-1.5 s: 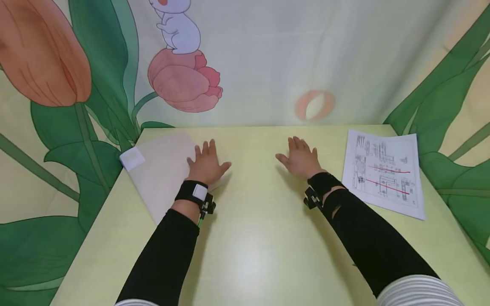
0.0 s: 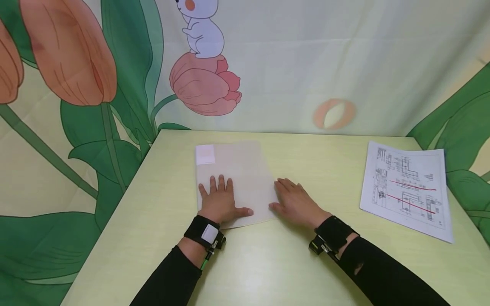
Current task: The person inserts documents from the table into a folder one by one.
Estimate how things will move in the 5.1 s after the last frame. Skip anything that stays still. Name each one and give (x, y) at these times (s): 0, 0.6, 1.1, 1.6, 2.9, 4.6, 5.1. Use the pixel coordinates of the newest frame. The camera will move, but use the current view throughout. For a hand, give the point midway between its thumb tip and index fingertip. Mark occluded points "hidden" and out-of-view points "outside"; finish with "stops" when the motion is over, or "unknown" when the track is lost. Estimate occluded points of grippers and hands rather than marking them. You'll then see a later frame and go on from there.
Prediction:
beige folder with metal clip: (235, 182) (266, 188) (270, 190) (273, 188) (273, 181) (282, 180) (271, 187)
left hand: (240, 193) (265, 207) (261, 216) (262, 216) (281, 199) (256, 175) (256, 173)
right hand: (272, 192) (292, 201) (302, 193) (307, 192) (289, 194) unknown

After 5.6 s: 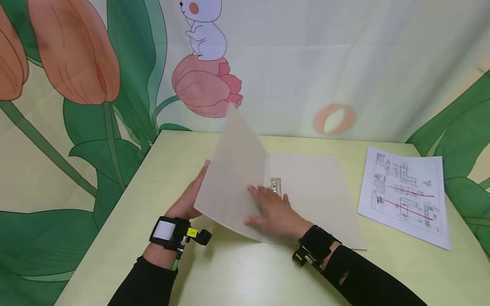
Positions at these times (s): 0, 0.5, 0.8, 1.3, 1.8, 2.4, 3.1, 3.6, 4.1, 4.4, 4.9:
left hand: (215, 164) (195, 179) (201, 188) (246, 195) (247, 194) (255, 189) stops
right hand: (246, 200) (262, 203) (273, 205) (268, 205) (280, 207) (270, 193) (270, 194) (270, 195) (270, 185) (273, 173) (278, 177)

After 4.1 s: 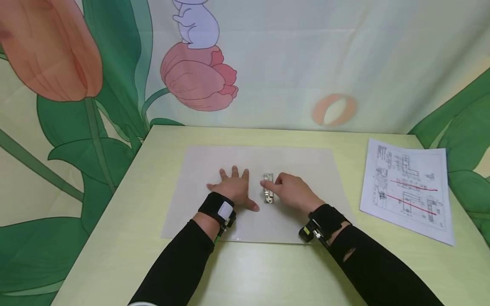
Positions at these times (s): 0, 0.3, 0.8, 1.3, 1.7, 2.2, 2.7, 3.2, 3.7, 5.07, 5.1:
beige folder with metal clip: (260, 193) (260, 193) (260, 193) (256, 192) (244, 190) stops
technical drawing sheet with two spaced red lines: (407, 188) (407, 188) (407, 188) (407, 188) (407, 188) (409, 188) (378, 179) (367, 177) (371, 177) (306, 172) (303, 174)
right hand: (268, 183) (271, 171) (277, 173) (291, 189) (284, 188) (345, 183) (335, 187) (381, 196) (392, 197) (338, 190) (334, 191)

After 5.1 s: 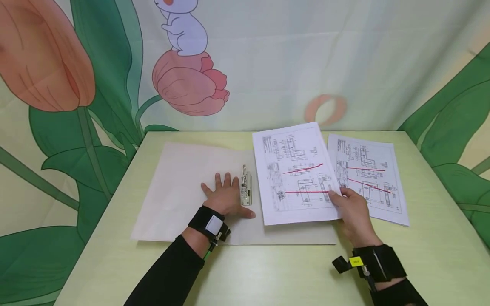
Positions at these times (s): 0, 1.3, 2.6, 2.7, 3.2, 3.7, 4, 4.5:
technical drawing sheet with two spaced red lines: (296, 174) (289, 187) (284, 194) (284, 194) (279, 196) stops
left hand: (244, 194) (239, 178) (246, 175) (246, 175) (243, 177) stops
right hand: (327, 189) (317, 205) (319, 210) (319, 211) (331, 200) (346, 200) (380, 193) (386, 195)

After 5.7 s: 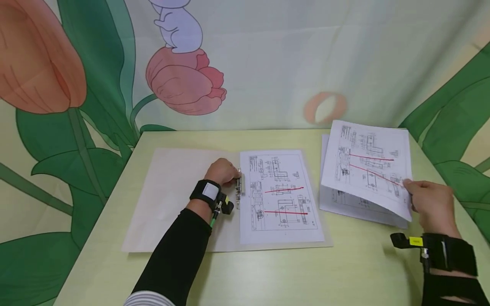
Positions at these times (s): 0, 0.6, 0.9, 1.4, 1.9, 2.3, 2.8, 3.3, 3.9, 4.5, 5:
technical drawing sheet with diverging red lines: (367, 167) (294, 182) (287, 192) (278, 195) (276, 196) stops
right hand: (400, 181) (323, 196) (314, 204) (306, 205) (305, 205) (307, 200) (293, 200) (293, 202) (294, 201) (328, 199) (354, 202)

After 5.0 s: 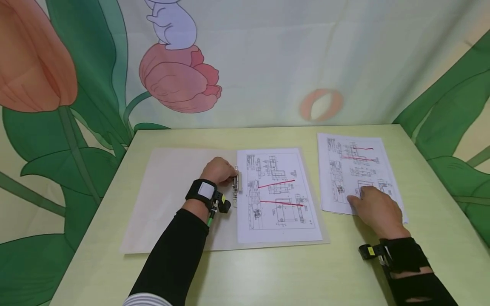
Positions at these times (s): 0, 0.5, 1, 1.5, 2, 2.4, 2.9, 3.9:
technical drawing sheet with two close red lines: (358, 175) (354, 174) (355, 174) (356, 174) (327, 173) (302, 173) (280, 190) (275, 191)
right hand: (351, 195) (373, 192) (381, 193) (389, 190) unknown

